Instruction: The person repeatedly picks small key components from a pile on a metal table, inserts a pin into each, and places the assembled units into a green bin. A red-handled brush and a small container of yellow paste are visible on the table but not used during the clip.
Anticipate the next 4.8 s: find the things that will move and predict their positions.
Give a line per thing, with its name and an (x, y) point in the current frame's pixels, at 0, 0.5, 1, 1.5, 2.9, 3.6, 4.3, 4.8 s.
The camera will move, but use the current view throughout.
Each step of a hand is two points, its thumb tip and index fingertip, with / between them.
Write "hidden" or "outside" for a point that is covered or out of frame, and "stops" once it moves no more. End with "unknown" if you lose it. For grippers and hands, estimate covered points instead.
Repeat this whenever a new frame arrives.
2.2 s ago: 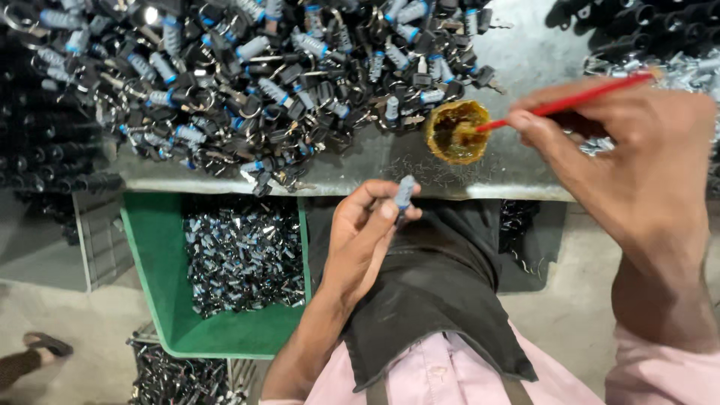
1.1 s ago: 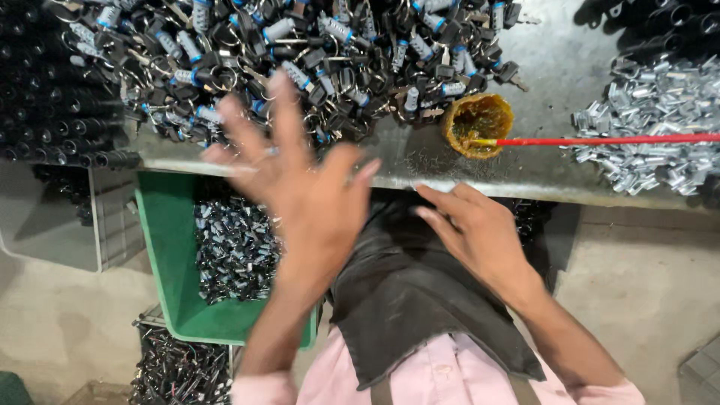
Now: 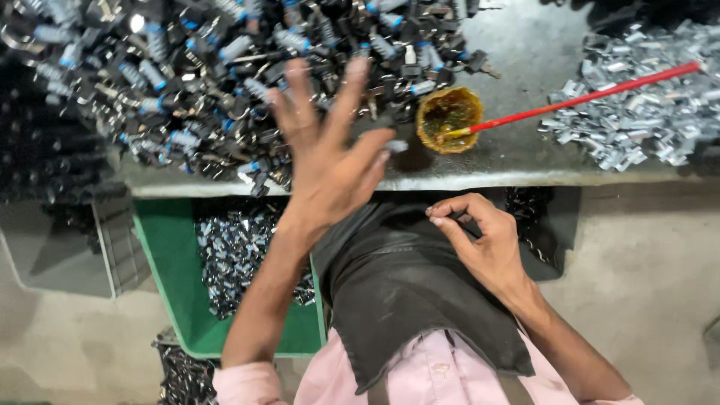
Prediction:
grey lock cylinder with keys: (394, 146) (403, 206) (406, 207) (359, 264) (324, 236) (340, 234) (389, 203) (393, 201)
left hand: (375, 147)/(376, 144) (393, 205)/(407, 188) (391, 211)/(406, 199) (346, 252)/(375, 270) (312, 240)/(332, 231) (321, 237)/(353, 232) (392, 214)/(384, 197) (392, 213)/(389, 201)
right hand: (438, 219)/(440, 211) (422, 215)/(432, 209) (420, 214)/(431, 208) (438, 251)/(450, 203) (429, 238)/(437, 222) (422, 228)/(418, 216) (440, 242)/(408, 202) (414, 238)/(401, 190)

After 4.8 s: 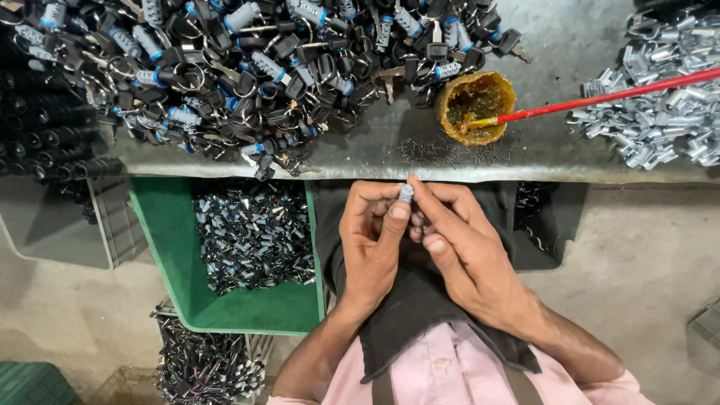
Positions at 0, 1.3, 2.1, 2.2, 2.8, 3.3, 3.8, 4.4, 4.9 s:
red-handled brush: (596, 99) (596, 99) (596, 99) (596, 99) (596, 99) (596, 99) (596, 99) (596, 99) (627, 98)
grey lock cylinder with keys: (341, 84) hidden (325, 199) (362, 206) (394, 205) (394, 180) (360, 168) (410, 202) (419, 196)
left hand: (402, 207)/(398, 194) (349, 89)/(347, 73) (324, 190)/(351, 178) (371, 202)/(388, 193) (404, 207)/(403, 217) (404, 183)/(399, 201) (370, 172)/(374, 153) (402, 214)/(412, 198) (405, 211)/(410, 193)
right hand: (427, 237)/(414, 183) (394, 185)/(389, 150) (427, 206)/(433, 197) (427, 210)/(434, 201) (416, 216)/(422, 208) (411, 195)/(422, 188) (429, 198)/(434, 195) (420, 211)/(433, 206) (583, 118)/(611, 86)

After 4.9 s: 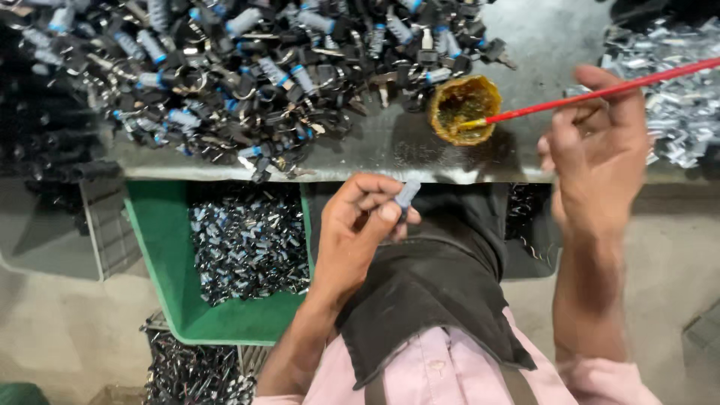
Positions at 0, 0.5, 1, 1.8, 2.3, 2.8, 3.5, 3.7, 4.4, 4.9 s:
red-handled brush: (591, 96) (599, 154) (570, 137) (570, 137) (570, 137) (570, 137) (570, 137) (570, 137) (570, 137) (563, 133)
grey lock cylinder with keys: (406, 196) (426, 147) hidden hidden hidden hidden hidden hidden hidden hidden
grey lock cylinder with keys: hidden hidden hidden hidden hidden hidden (241, 116) (329, 156) (398, 196) (410, 163)
left hand: (393, 209)/(397, 193) (407, 154)/(421, 150) (310, 268)/(315, 253) (292, 80)/(296, 72) (292, 77)/(293, 73) (278, 21)/outside (189, 93)/(255, 126) (307, 128)/(337, 147) (388, 202)/(402, 189) (396, 177)/(401, 165)
right hand: (554, 117)/(579, 87) (593, 141)/(594, 141) (425, 216)/(419, 187) (378, 193)/(387, 191) (418, 209)/(426, 205) (418, 213)/(427, 208) (414, 209)/(420, 209) (418, 207)/(423, 199) (410, 207)/(421, 201) (545, 136)/(554, 126)

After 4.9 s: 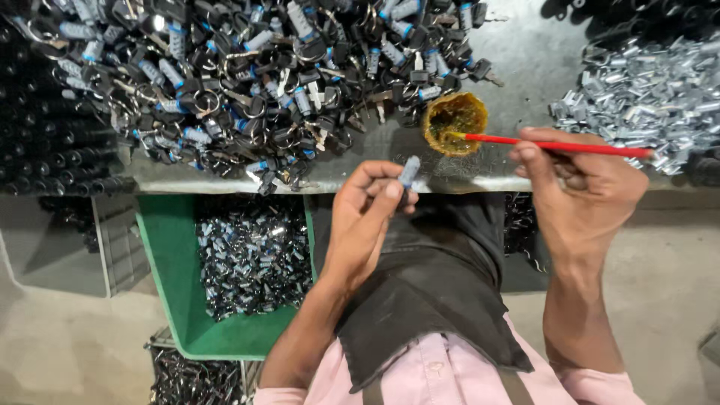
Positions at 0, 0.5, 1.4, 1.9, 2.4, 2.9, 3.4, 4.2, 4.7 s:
red-handled brush: (551, 145) (577, 161) (554, 104) stops
grey lock cylinder with keys: (408, 174) (418, 155) hidden hidden hidden hidden hidden hidden hidden
grey lock cylinder with keys: hidden hidden (232, 94) (331, 205) (360, 204) (350, 174) (384, 196) hidden hidden
left hand: (395, 187)/(399, 176) (397, 162)/(412, 156) (262, 99)/(243, 88) (349, 205)/(350, 200) (378, 206)/(378, 208) (358, 176)/(357, 167) (374, 207)/(383, 194) (321, 152)/(297, 147) (242, 191)/(221, 183)
right hand: (535, 148)/(543, 138) (570, 150)/(566, 153) (394, 195)/(393, 166) (379, 205)/(376, 191) (394, 214)/(396, 205) (391, 195)/(396, 189) (399, 212)/(407, 203) (407, 220)/(409, 221) (404, 224)/(411, 219)

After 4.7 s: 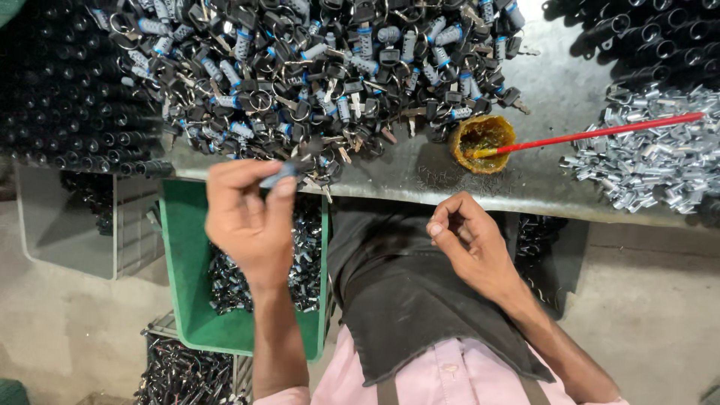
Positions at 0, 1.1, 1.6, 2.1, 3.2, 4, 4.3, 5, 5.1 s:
red-handled brush: (588, 134) (588, 134) (588, 134) (588, 134) (610, 186) (586, 147) stops
grey lock cylinder with keys: (279, 174) (423, 212) (424, 217) (435, 229) (451, 178) hidden hidden hidden hidden
grey lock cylinder with keys: (293, 159) (293, 159) (293, 159) (293, 159) (293, 159) (301, 169) stops
left hand: (293, 176)/(274, 167) (415, 221)/(426, 207) (416, 223)/(431, 206) (427, 231)/(444, 218) (431, 186)/(445, 177) (323, 188)/(308, 171) (322, 171)/(304, 159) (317, 193)/(314, 171) (308, 185)/(303, 163)
right hand: (432, 229)/(439, 225) (434, 223)/(441, 216) (439, 226)/(447, 217) (449, 235)/(470, 220) (578, 174)/(579, 167) (399, 208)/(395, 178) (406, 209)/(407, 201) (413, 218)/(408, 221) (412, 220)/(408, 223)

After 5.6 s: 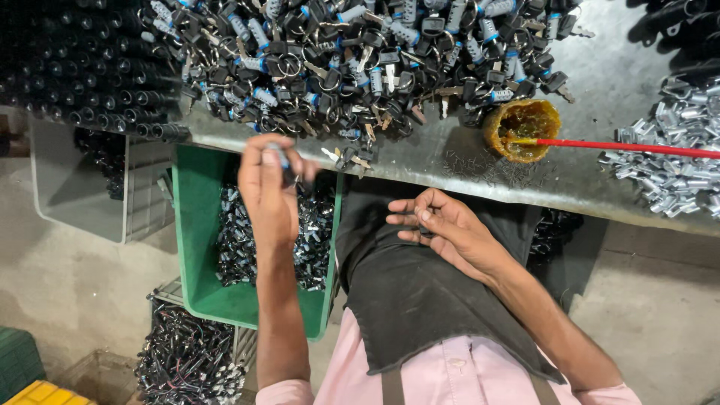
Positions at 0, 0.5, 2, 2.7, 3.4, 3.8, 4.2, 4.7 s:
red-handled brush: (621, 146) (621, 146) (621, 146) (621, 146) (617, 145) (636, 181) (630, 175) (630, 175)
grey lock cylinder with keys: (278, 158) (342, 218) (413, 192) (468, 201) (468, 163) (481, 151) hidden hidden
grey lock cylinder with keys: (350, 134) (350, 134) (350, 134) (350, 134) (350, 134) (350, 134) (350, 134) (363, 165)
black-headed key: (425, 231) (415, 218) hidden hidden hidden hidden hidden hidden
left hand: (293, 157)/(296, 151) (368, 210)/(358, 195) (397, 204)/(408, 182) (447, 217)/(457, 203) (441, 179)/(449, 171) (453, 163)/(469, 161) (326, 220)/(319, 207) (361, 177)/(351, 163)
right hand: (423, 210)/(419, 215) (425, 201)/(419, 203) outside (469, 220)/(481, 214) (587, 150)/(600, 131) (624, 170)/(621, 172) (520, 222)/(523, 202) (432, 196)/(433, 168)

